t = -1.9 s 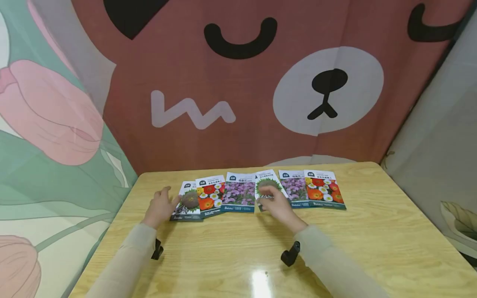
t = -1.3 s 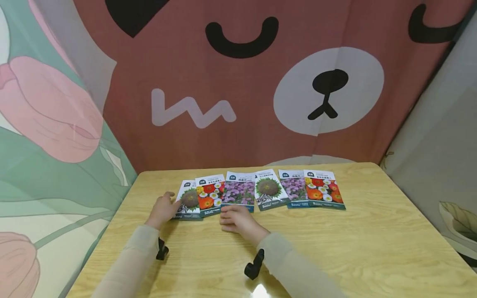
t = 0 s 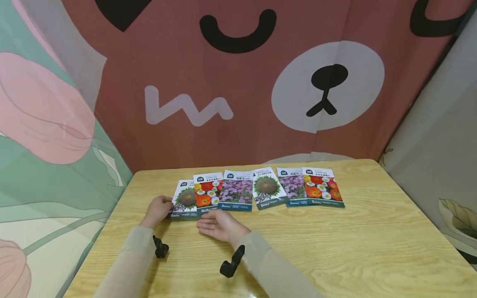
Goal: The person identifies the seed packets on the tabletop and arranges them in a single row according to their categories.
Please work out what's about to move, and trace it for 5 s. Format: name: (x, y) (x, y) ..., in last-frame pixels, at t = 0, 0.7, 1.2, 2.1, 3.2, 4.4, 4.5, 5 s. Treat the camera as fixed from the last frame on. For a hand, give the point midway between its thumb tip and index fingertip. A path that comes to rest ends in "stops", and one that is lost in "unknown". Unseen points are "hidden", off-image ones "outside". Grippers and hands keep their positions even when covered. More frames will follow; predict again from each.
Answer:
sunflower seed packet: (186, 199) (184, 199) (181, 202) (196, 211) (201, 235) (197, 241) stops
left hand: (173, 203) (169, 202) (165, 203) (179, 214) (188, 225) (183, 229) stops
right hand: (205, 217) (204, 218) (202, 222) (214, 211) (217, 221) stops

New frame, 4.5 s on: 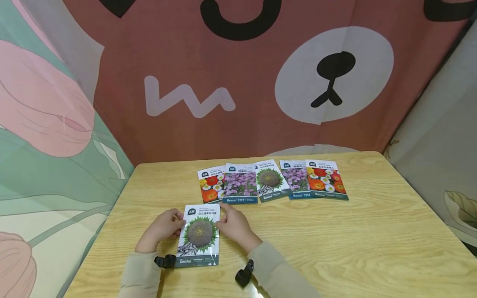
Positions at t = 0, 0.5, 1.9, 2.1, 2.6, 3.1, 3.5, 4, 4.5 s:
left hand: (186, 223) (185, 223) (208, 213) (220, 211) (248, 198) (262, 192) (269, 195) (264, 194) (261, 192)
right hand: (221, 213) (220, 214) (245, 199) (260, 192) (286, 182) (289, 181) (289, 184) (291, 186) (294, 186)

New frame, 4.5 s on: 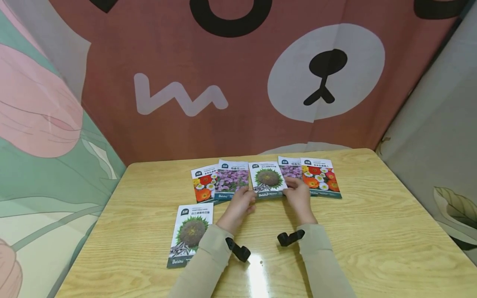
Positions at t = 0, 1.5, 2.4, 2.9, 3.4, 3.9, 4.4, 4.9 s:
sunflower seed packet: (268, 180) (257, 194) (243, 215) (237, 223) (232, 229) stops
left hand: (254, 190) (238, 204) (228, 206) (220, 207) (217, 214) (213, 218) (213, 216) (212, 214)
right hand: (287, 184) (277, 181) (260, 192) (252, 198) (248, 203) stops

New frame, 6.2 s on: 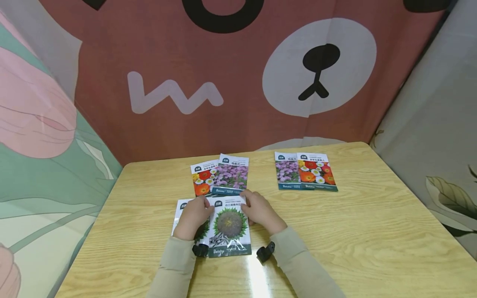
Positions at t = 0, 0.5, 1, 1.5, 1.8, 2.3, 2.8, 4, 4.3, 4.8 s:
red and orange poppy seed packet: (205, 180) (205, 180) (205, 180) (204, 180) (205, 180) (206, 179) (208, 179) (196, 165) stops
left hand: (212, 209) (204, 199) (199, 190) (195, 186) (192, 186) (192, 186) (191, 183) (191, 180) (191, 178) (191, 174)
right hand: (242, 200) (242, 200) (242, 196) (230, 188) (217, 184) (207, 187) (204, 189) (200, 186) stops

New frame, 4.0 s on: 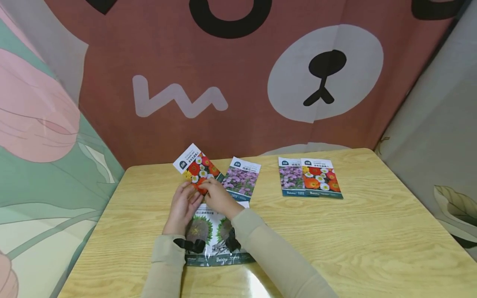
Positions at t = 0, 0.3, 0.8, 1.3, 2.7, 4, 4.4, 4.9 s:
red and orange poppy seed packet: (200, 170) (199, 170) (202, 171) (207, 171) (242, 189) (269, 212) (275, 220) (276, 225)
left hand: (193, 184) (194, 182) (194, 179) (199, 176) (225, 189) (252, 214) (258, 221) (260, 227)
right hand: (203, 190) (204, 189) (201, 189) (213, 183) (261, 174) (284, 187) (288, 193) (289, 199)

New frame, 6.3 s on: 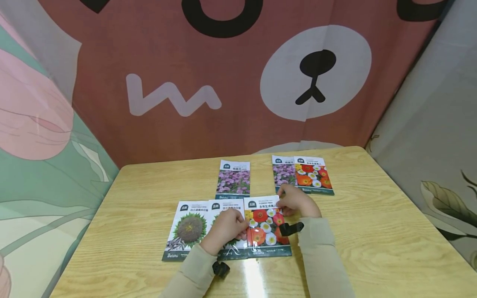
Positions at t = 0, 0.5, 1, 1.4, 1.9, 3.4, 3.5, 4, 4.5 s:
left hand: (249, 227) (250, 227) (250, 227) (253, 217) (268, 189) (303, 185) (302, 185) (299, 191) (298, 186)
right hand: (280, 202) (278, 201) (278, 199) (290, 189) (314, 181) (332, 184) stops

